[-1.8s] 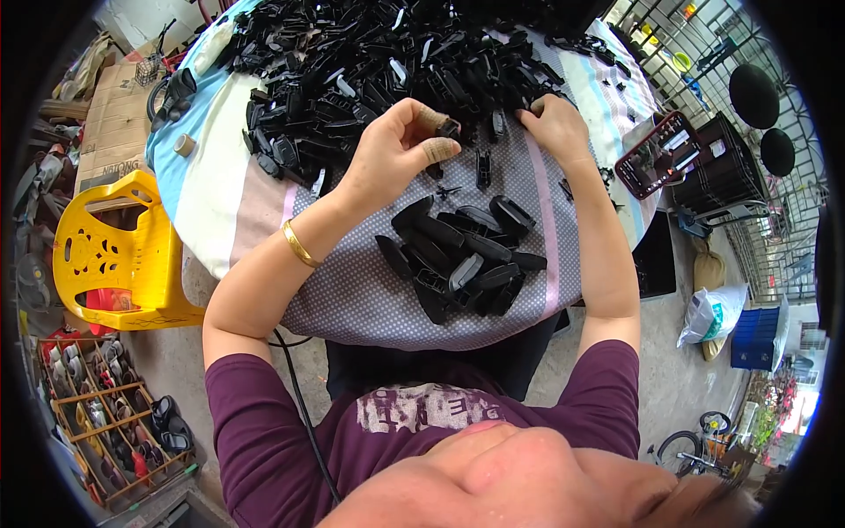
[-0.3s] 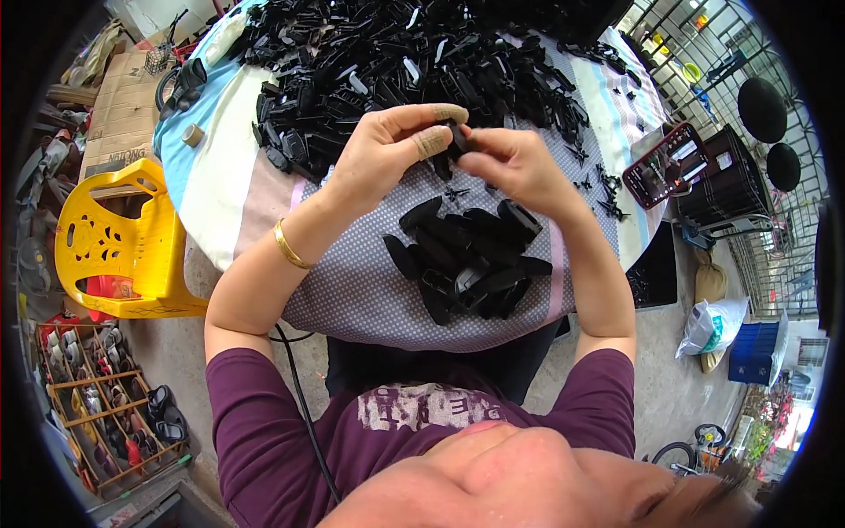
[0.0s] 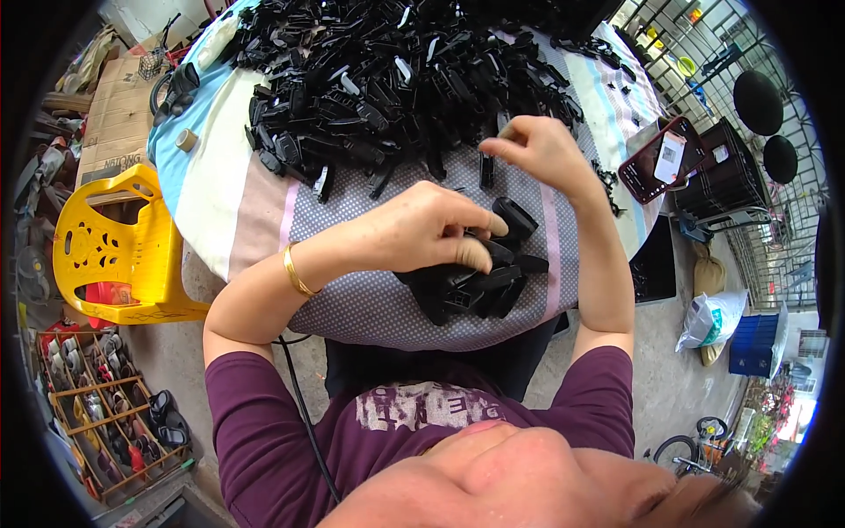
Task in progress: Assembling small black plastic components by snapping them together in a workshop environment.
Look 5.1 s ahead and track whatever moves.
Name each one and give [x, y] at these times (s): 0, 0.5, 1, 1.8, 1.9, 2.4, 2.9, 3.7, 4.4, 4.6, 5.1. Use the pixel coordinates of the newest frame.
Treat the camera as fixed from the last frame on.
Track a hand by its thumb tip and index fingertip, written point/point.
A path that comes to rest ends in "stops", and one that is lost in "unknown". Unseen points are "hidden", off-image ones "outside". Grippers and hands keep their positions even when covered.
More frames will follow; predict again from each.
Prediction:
black plastic clip piece: hidden [443, 139] [400, 134] [442, 128] [442, 128] [448, 156] [460, 227] hidden hidden hidden hidden
black plastic clip piece: hidden hidden [478, 140] [453, 148] [454, 148] [453, 159] [464, 230] hidden hidden hidden hidden
left hand: [476, 254]/[495, 223] [436, 149]/[452, 115] [411, 111]/[428, 102] [430, 142]/[433, 110] [431, 142]/[433, 108] [435, 152]/[452, 131] [453, 245]/[481, 203] [389, 178]/[403, 155] [418, 145]/[429, 123] [414, 143]/[427, 118] [406, 145]/[426, 117]
right hand: [491, 144]/[506, 134] [449, 140]/[440, 133] [474, 152]/[477, 135] [461, 142]/[451, 139] [461, 145]/[455, 139] [431, 180]/[437, 164] [540, 99]/[553, 92] [494, 109]/[485, 94] [446, 147]/[439, 116] [449, 145]/[447, 113] [445, 160]/[446, 129]

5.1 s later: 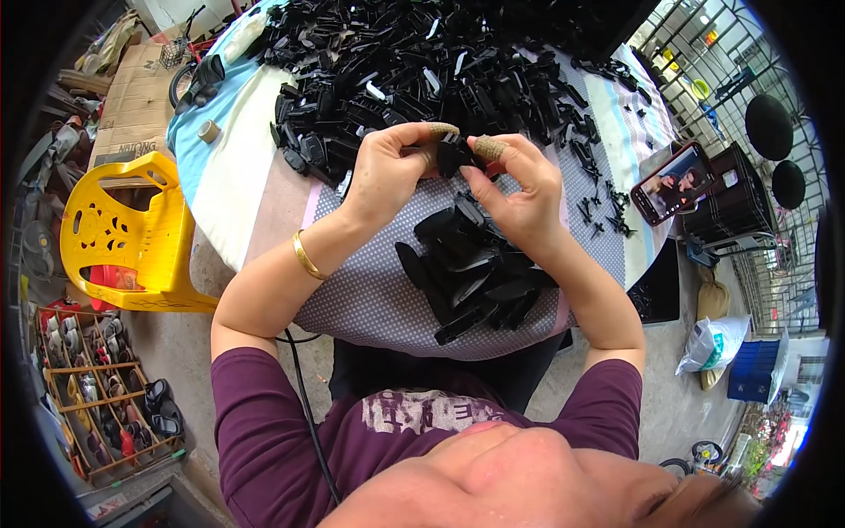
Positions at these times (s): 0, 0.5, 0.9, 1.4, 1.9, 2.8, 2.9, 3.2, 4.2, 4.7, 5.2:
black plastic clip piece: [449, 156] [465, 152] [465, 160] hidden hidden hidden hidden hidden hidden hidden hidden
black plastic clip piece: hidden hidden hidden [415, 155] [474, 152] [468, 139] [468, 139] [472, 154] [498, 200] stops
left hand: [430, 155]/[451, 130] [452, 153]/[464, 128] [455, 165]/[468, 141] [417, 164]/[424, 140] [455, 157]/[467, 138] [463, 156]/[471, 127] [465, 157]/[473, 128] [458, 152]/[472, 131] [405, 175]/[410, 171] [429, 165]/[423, 147] [443, 150]/[450, 128]
right hand: [468, 173]/[471, 143] [462, 173]/[474, 149] [470, 194]/[467, 165] [489, 186]/[481, 166] [500, 145]/[489, 118] [484, 151]/[480, 131] [482, 152]/[480, 131] [461, 178]/[464, 154] [476, 154]/[479, 132] [485, 161]/[496, 147] [491, 133]/[497, 120]

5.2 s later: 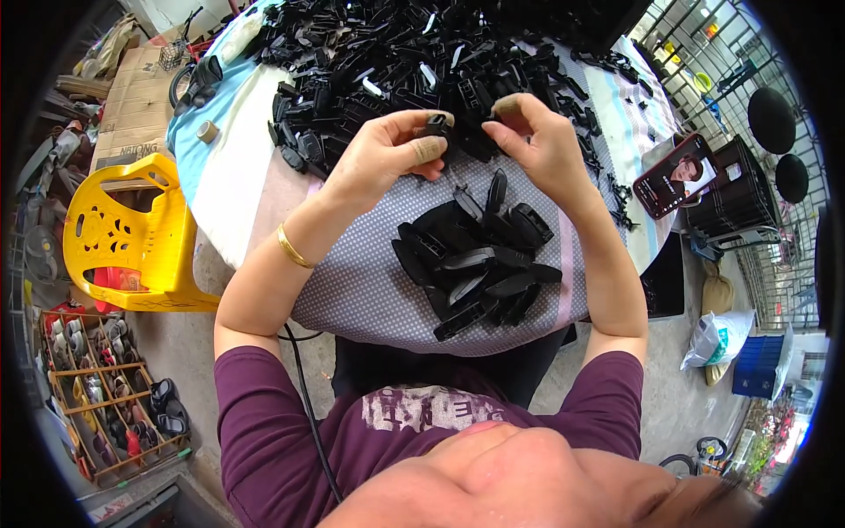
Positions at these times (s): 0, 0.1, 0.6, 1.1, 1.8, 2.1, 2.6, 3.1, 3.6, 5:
black plastic clip piece: [437, 129] [447, 137] [454, 142] [450, 134] hidden hidden hidden hidden hidden hidden
black plastic clip piece: hidden hidden hidden hidden hidden hidden [433, 123] [450, 130] [448, 129] [471, 273]
black plastic clip piece: hidden hidden hidden hidden hidden hidden [484, 126] [479, 124] [468, 139] [471, 273]
left hand: [440, 143]/[447, 122] [446, 153]/[451, 128] [445, 159]/[454, 127] [433, 128]/[447, 110] [473, 287]/[495, 259] [425, 223]/[445, 199] [429, 143]/[431, 121] [437, 148]/[451, 113] [440, 142]/[445, 115] [445, 166]/[458, 150]
right hand: [488, 126]/[495, 113] [481, 124]/[474, 112] [470, 125]/[458, 132] [458, 138]/[471, 130] [417, 178]/[421, 153] [446, 155]/[451, 144] [472, 134]/[467, 100] [466, 137]/[463, 106] [453, 153]/[460, 125] [535, 111]/[539, 106]

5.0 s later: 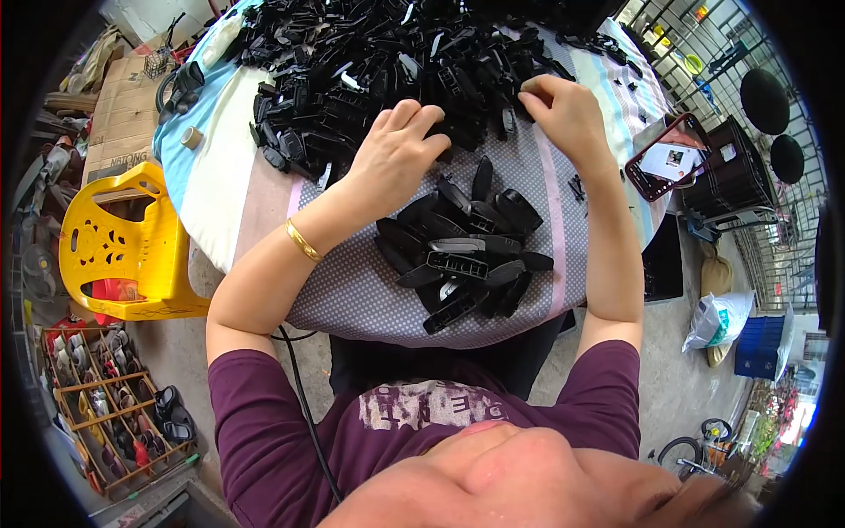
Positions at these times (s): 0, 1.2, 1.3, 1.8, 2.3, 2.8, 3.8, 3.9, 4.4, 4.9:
black plastic clip piece: hidden [424, 117] [424, 118] [434, 136] [435, 182] [435, 228] hidden hidden hidden hidden
left hand: [428, 157]/[440, 140] [413, 115]/[419, 90] [411, 115]/[419, 91] [418, 132]/[433, 107] [463, 230]/[484, 191] [431, 153]/[455, 127] [413, 121]/[415, 89] [419, 126]/[418, 91] [412, 120]/[414, 86] [412, 128]/[420, 89]
right hand: [518, 96]/[522, 91] [441, 127]/[438, 122] [439, 129]/[438, 121] [423, 162]/[429, 149] [494, 95]/[501, 82] [495, 99]/[488, 81] [447, 126]/[434, 106] [450, 126]/[438, 106] [436, 133]/[435, 108] [425, 156]/[426, 130]

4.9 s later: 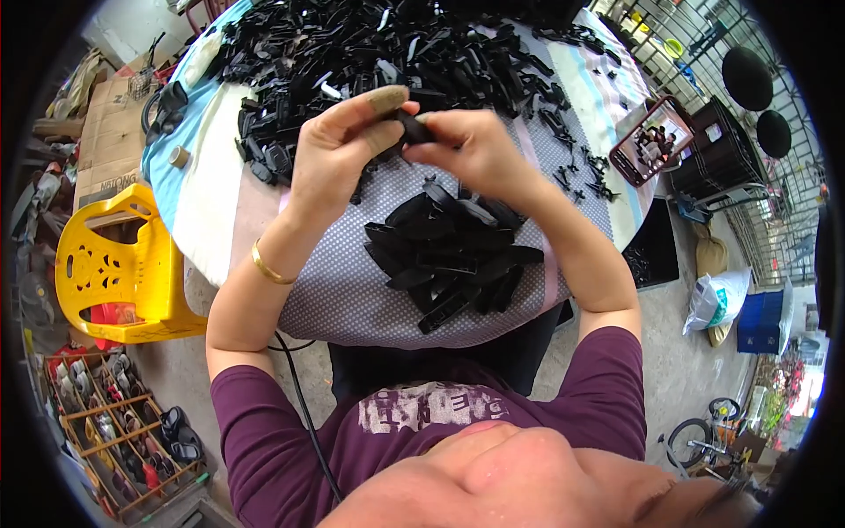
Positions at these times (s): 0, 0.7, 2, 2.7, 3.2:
black plastic clip piece: [413, 129] [478, 234] [478, 234] [478, 234] hidden
black plastic clip piece: hidden [441, 141] [427, 131] [419, 125] [438, 112]
left hand: [395, 131]/[401, 92] [409, 159]/[427, 143] [405, 132]/[407, 99] [420, 138]/[417, 89] [445, 122]/[447, 107]
right hand: [409, 158]/[409, 132] [443, 126]/[450, 117] [412, 144]/[425, 123] [406, 155]/[404, 140] [421, 176]/[426, 65]

